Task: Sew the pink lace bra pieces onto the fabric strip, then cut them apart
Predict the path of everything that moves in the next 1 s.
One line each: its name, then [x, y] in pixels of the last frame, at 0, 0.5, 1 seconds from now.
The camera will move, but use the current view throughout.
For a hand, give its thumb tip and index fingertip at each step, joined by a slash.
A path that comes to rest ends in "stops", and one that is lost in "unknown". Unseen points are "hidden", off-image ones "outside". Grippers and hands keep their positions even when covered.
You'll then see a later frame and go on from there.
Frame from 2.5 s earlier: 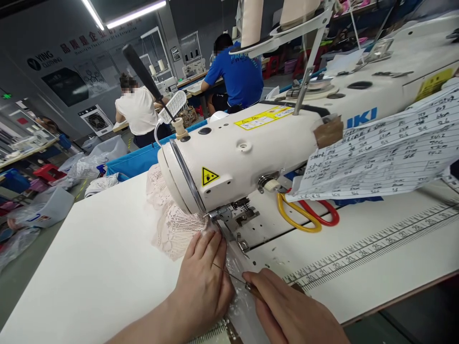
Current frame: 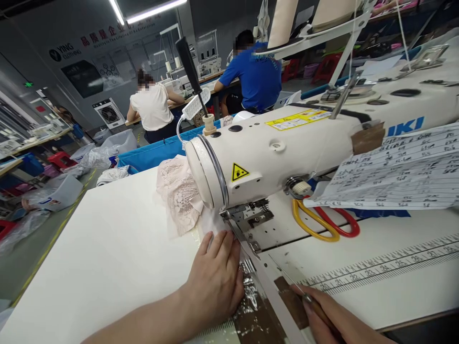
left hand: [244, 271]/[241, 241] [242, 266]/[237, 237] [232, 248]/[230, 228]

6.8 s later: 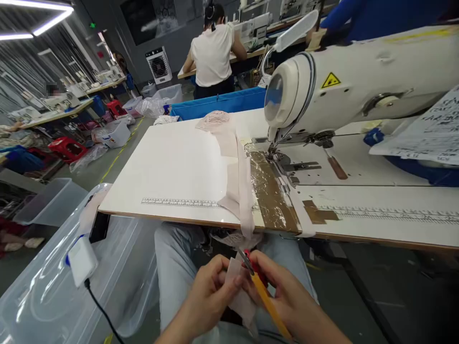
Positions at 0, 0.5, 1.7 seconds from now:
red and yellow scissors: [260, 285] [274, 301] [269, 312]
left hand: [238, 275]/[237, 281] [219, 273]/[220, 285] [226, 287]/[223, 300]
right hand: [239, 279]/[253, 284] [256, 303]/[275, 312] [251, 315]/[276, 315]

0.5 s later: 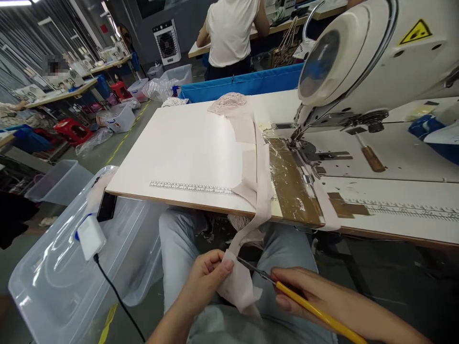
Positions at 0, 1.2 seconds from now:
red and yellow scissors: [290, 291] [283, 302]
left hand: [235, 260]/[232, 271] [241, 274]/[234, 285]
right hand: [272, 292]/[290, 302] [263, 302]/[291, 305]

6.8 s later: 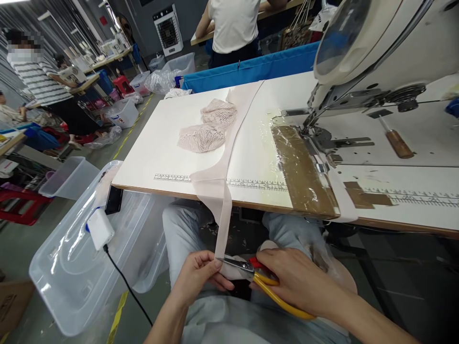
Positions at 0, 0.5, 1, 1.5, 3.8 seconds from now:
red and yellow scissors: [264, 279] [272, 292] [307, 300] [318, 296] [332, 311]
pink lace bra piece: [210, 128] [210, 128] [197, 172] [217, 179] [217, 179]
pale pink fabric strip: [225, 218] [225, 189] [185, 213] [230, 203] [224, 200]
left hand: [224, 260]/[222, 269] [210, 223]/[205, 212] [182, 246]/[180, 247] [250, 256]/[244, 268] [242, 130]/[236, 127]
right hand: [253, 278]/[267, 277] [260, 285]/[282, 293] [288, 292]/[304, 306] [288, 286]/[300, 290] [297, 297]/[299, 303]

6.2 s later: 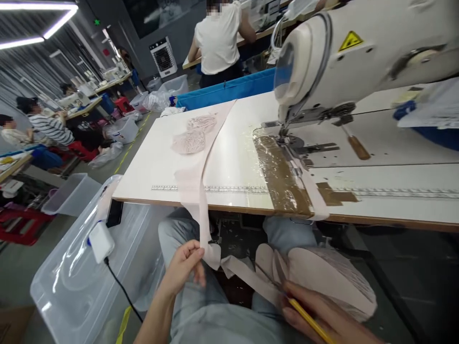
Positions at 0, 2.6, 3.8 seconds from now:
pink lace bra piece: [196, 137] [186, 182] [187, 184]
pale pink fabric strip: [204, 215] [209, 207] [209, 213]
left hand: [208, 246]/[206, 256] [216, 267]/[221, 271] [217, 263]/[221, 279]

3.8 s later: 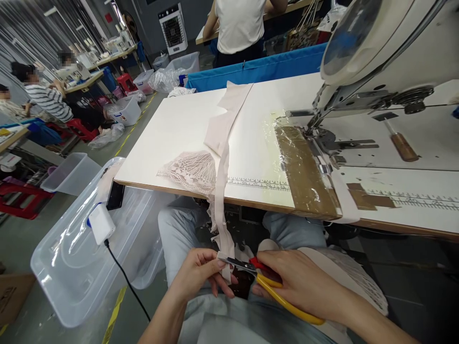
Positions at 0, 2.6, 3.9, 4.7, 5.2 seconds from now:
red and yellow scissors: [268, 280] [327, 308] [297, 306] [289, 298] [287, 299]
pink lace bra piece: [197, 172] [279, 291] [266, 282] [262, 279] [261, 278]
pale pink fabric strip: [219, 205] [269, 228] [257, 228] [258, 227] [269, 204]
left hand: [227, 259]/[229, 274] [246, 277]/[240, 261] [244, 265]/[239, 273] [240, 260]/[237, 273] [234, 242]/[231, 232]
right hand: [252, 285]/[276, 279] [301, 308]/[314, 315] [274, 300]/[296, 309] [266, 290]/[297, 299] [268, 292]/[294, 301]

